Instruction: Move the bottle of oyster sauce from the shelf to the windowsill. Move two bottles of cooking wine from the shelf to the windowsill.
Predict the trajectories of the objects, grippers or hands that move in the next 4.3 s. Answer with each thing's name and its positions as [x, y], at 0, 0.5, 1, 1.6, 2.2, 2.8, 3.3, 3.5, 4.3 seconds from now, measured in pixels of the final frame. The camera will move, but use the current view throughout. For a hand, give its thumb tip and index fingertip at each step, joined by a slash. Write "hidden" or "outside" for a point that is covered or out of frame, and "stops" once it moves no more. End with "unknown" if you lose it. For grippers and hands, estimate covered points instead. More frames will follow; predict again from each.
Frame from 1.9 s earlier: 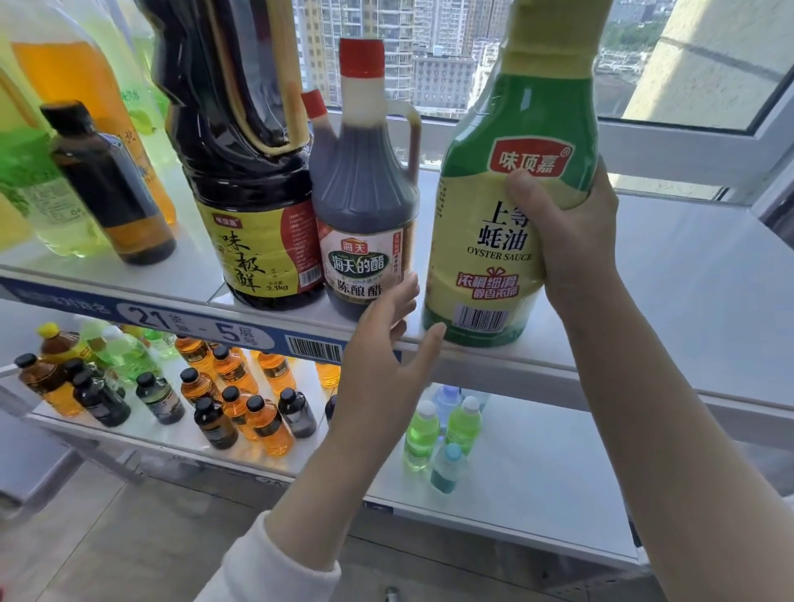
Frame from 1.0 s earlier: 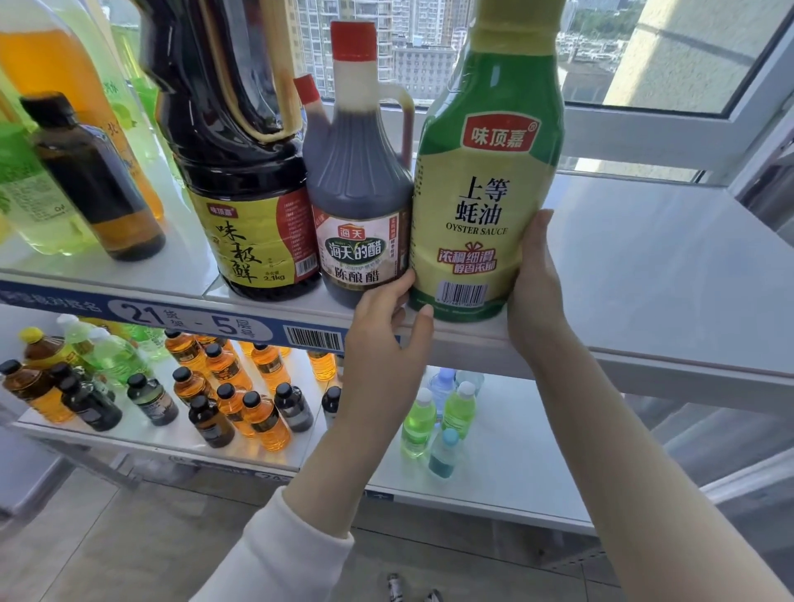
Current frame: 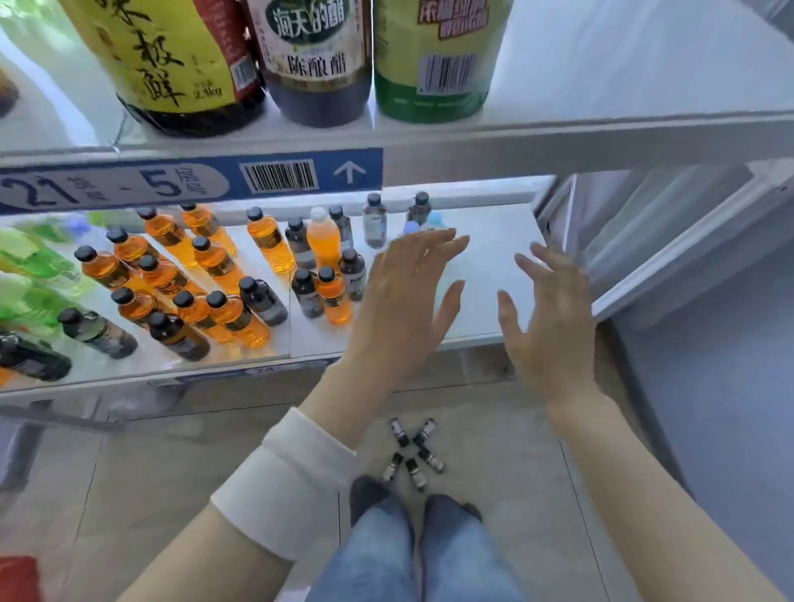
left hand: [455, 276]/[458, 239] [501, 582]/[525, 519] outside unknown
right hand: [504, 288]/[519, 257] [541, 578]/[561, 522] outside unknown

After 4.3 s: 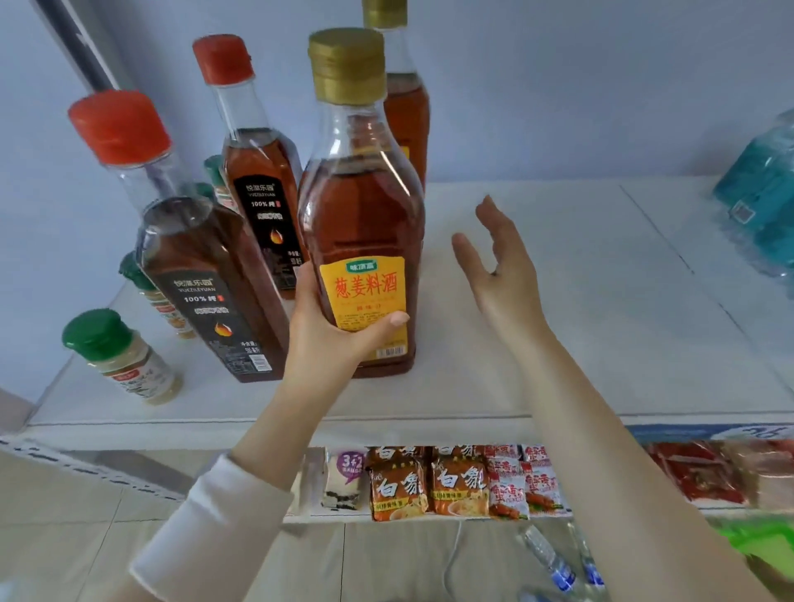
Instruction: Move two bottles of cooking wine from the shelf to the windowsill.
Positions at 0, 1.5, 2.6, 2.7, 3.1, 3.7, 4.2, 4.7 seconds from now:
cooking wine bottle with yellow label and gold cap: [362, 236] [314, 321] outside outside outside hidden hidden hidden
cooking wine bottle with yellow label and gold cap: [404, 124] [467, 227] outside outside outside outside hidden hidden
left hand: [401, 315]/[348, 264] [423, 434]/[312, 346] outside outside outside unknown
right hand: [454, 233]/[482, 198] [488, 299]/[476, 250] unknown

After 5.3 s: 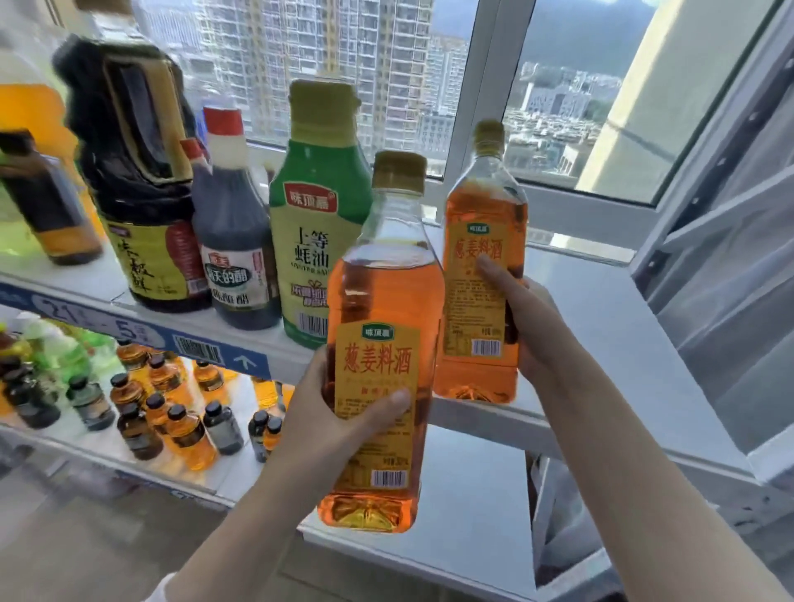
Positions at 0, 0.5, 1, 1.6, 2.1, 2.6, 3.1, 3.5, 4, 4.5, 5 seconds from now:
cooking wine bottle with yellow label and gold cap: [385, 354] [403, 315] [403, 309] [385, 324] [403, 315] [470, 264] [429, 245] [428, 237] [428, 233] [422, 233] [420, 231]
cooking wine bottle with yellow label and gold cap: [481, 273] [471, 195] [455, 185] [448, 192] [454, 184] stops
left hand: [417, 402]/[375, 354] [437, 346]/[392, 315] [435, 343]/[387, 315] [415, 356]/[368, 324] [441, 344]/[387, 319] [492, 326]/[449, 280] [368, 305]/[353, 283] [388, 314]/[373, 288] [423, 294]/[395, 268] [433, 276]/[403, 218] [424, 273]/[401, 218]
right hand: [474, 261]/[462, 268] [439, 217]/[446, 209] [416, 226]/[434, 202] [413, 236]/[433, 207] [464, 198]/[489, 169] [473, 262]/[487, 190] [422, 234]/[464, 174] [421, 235]/[456, 178] [510, 191]/[489, 189] [465, 231]/[414, 238] [477, 232]/[424, 233]

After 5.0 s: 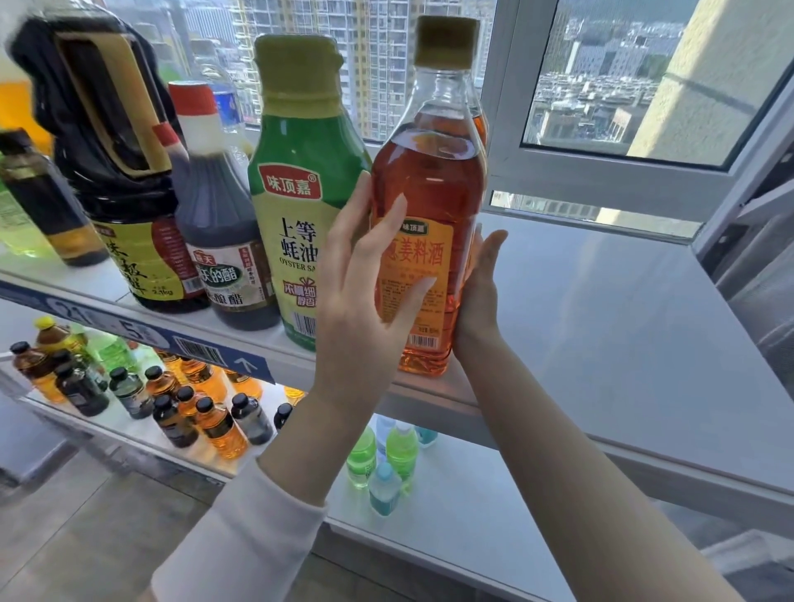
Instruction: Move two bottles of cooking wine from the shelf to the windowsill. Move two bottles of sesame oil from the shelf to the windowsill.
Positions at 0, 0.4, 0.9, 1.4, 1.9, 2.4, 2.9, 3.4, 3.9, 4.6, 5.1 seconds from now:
cooking wine bottle with yellow label and gold cap: [428, 213] [456, 235] stops
left hand: [426, 265]/[393, 200] [423, 289]/[385, 221] outside/[439, 554] outside unknown
right hand: [495, 212]/[432, 216] [505, 255]/[489, 245] outside outside unknown

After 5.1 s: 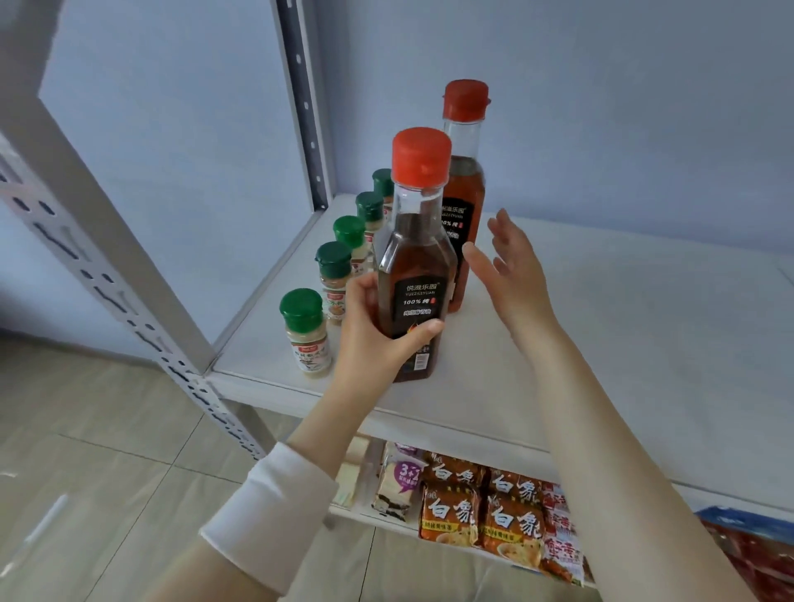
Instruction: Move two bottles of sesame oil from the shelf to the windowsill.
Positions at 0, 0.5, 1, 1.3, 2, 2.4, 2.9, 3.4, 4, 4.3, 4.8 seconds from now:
sesame oil bottle with black label and red cap: [416, 271] [397, 261] [342, 304] [149, 415] outside outside outside outside outside outside outside
sesame oil bottle with black label and red cap: [462, 205] [454, 210] [463, 245] [338, 322] outside outside outside outside outside outside outside
left hand: [437, 322]/[390, 279] [432, 316]/[381, 280] [398, 354]/[337, 314] [228, 466]/[174, 406] outside outside outside outside outside outside outside
right hand: [461, 241]/[497, 207] [430, 240]/[450, 217] [444, 282]/[445, 255] [305, 387]/[310, 346] outside outside outside outside outside outside outside

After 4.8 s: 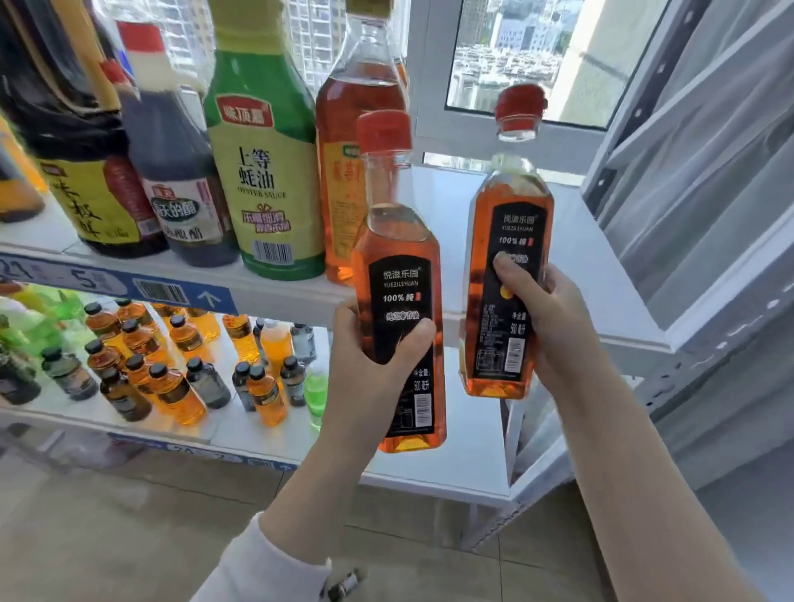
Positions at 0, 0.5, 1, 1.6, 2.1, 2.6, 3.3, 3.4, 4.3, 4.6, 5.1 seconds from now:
sesame oil bottle with black label and red cap: [399, 300] [418, 240] [416, 239] [437, 222] [484, 172] [445, 170] [433, 169] [435, 167] [419, 198] [434, 191] [434, 191]
sesame oil bottle with black label and red cap: [507, 258] [463, 147] [445, 138] [457, 98] [457, 98] [457, 98] [457, 98] [457, 98] [457, 98] [457, 98] hidden
left hand: [436, 333]/[400, 303] [458, 264]/[419, 239] [456, 259]/[415, 237] [478, 243]/[429, 222] [501, 220]/[447, 179] [417, 250]/[388, 225] [421, 242]/[396, 222] [421, 240]/[395, 219] [424, 236]/[403, 213] [414, 260]/[399, 237] [482, 531]/[484, 484]
right hand: [483, 261]/[487, 261] [438, 173]/[453, 158] [424, 169]/[442, 150] [522, 106]/[489, 99] [494, 148]/[489, 101] [436, 141]/[449, 104] [441, 123]/[449, 99] [505, 100]/[484, 108] [485, 156]/[446, 155] [486, 200]/[464, 203] [547, 556]/[585, 516]

